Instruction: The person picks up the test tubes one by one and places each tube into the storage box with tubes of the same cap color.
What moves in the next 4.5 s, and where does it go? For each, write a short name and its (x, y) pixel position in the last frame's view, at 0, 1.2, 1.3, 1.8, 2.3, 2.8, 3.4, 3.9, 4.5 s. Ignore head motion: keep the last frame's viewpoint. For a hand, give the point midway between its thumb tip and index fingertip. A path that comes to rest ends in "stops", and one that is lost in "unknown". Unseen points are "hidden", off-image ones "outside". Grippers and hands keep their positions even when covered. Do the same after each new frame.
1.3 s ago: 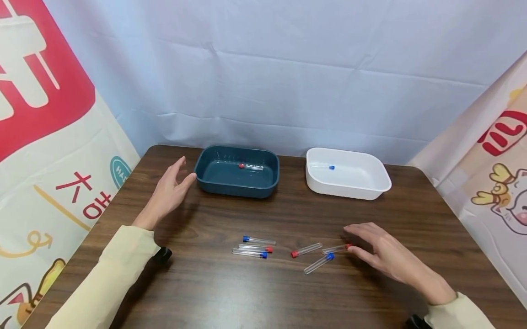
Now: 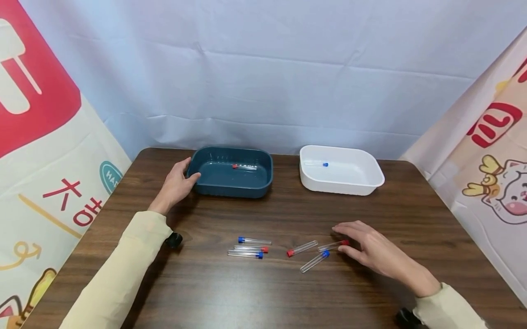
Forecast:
dark teal storage box: (230, 172) (230, 174) (230, 174) (230, 175) (229, 177) (228, 181) (227, 186) (227, 192) (228, 196)
red-capped test tube: (333, 245) (334, 245) (334, 245) (336, 242) (336, 235) (338, 233) (340, 229) stops

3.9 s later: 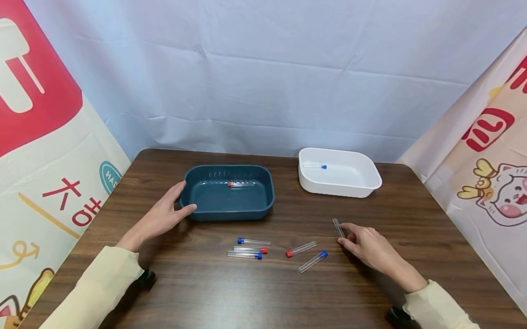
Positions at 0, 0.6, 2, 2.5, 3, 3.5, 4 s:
red-capped test tube: (339, 230) (340, 230) (339, 231) (338, 231) (330, 224) (296, 203) (270, 190)
right hand: (345, 232) (344, 233) (343, 232) (341, 232) (333, 225) (299, 204) (273, 190)

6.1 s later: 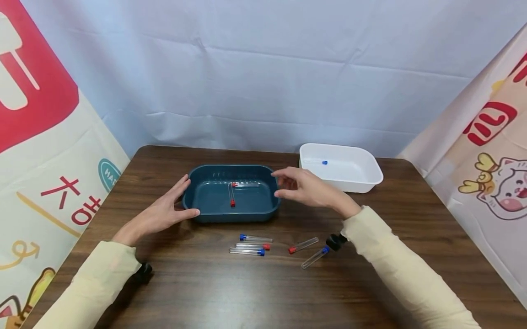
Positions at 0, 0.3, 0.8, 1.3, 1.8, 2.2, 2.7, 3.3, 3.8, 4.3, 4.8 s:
red-capped test tube: (304, 245) (304, 245) (304, 245) (304, 245) (304, 245) (304, 245) (302, 243) (299, 235) (299, 230) (302, 228) (303, 227)
right hand: (280, 185) (299, 201) (315, 213) (315, 223) (313, 235) (310, 238) (308, 239) (308, 236) (309, 234) (309, 229) (307, 226)

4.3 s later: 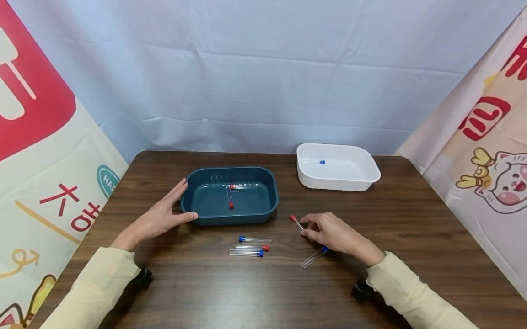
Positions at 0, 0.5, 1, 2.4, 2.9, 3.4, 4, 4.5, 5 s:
red-capped test tube: (301, 228) (302, 227) (300, 226) (297, 228) (297, 228) (297, 226) (292, 202) (272, 189) (254, 182)
right hand: (307, 228) (306, 226) (305, 223) (299, 228) (300, 229) (300, 227) (294, 203) (275, 190) (258, 183)

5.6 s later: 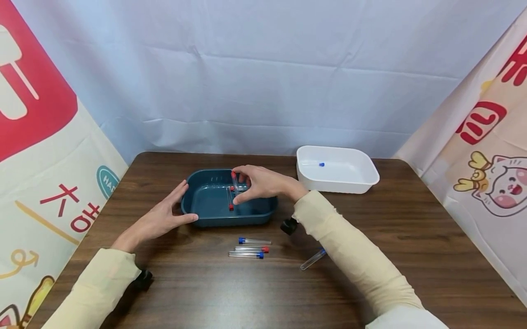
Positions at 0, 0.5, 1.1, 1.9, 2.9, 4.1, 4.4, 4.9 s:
red-capped test tube: (236, 186) (227, 189) (222, 197) stops
right hand: (239, 185) (231, 188) (225, 185) (238, 186) (257, 199) (273, 238) (272, 246) (271, 250)

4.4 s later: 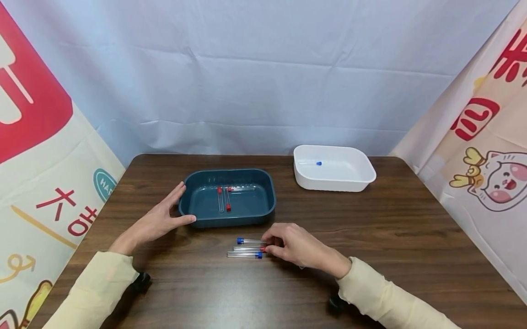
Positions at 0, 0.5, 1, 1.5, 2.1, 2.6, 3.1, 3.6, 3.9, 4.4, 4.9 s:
red-capped test tube: (250, 249) (250, 250) (250, 250) (257, 250) (271, 245) (281, 244) (290, 236) (294, 228) (294, 226) stops
right hand: (270, 246) (269, 249) (267, 250) (274, 250) (288, 246) (300, 244) (308, 239) stops

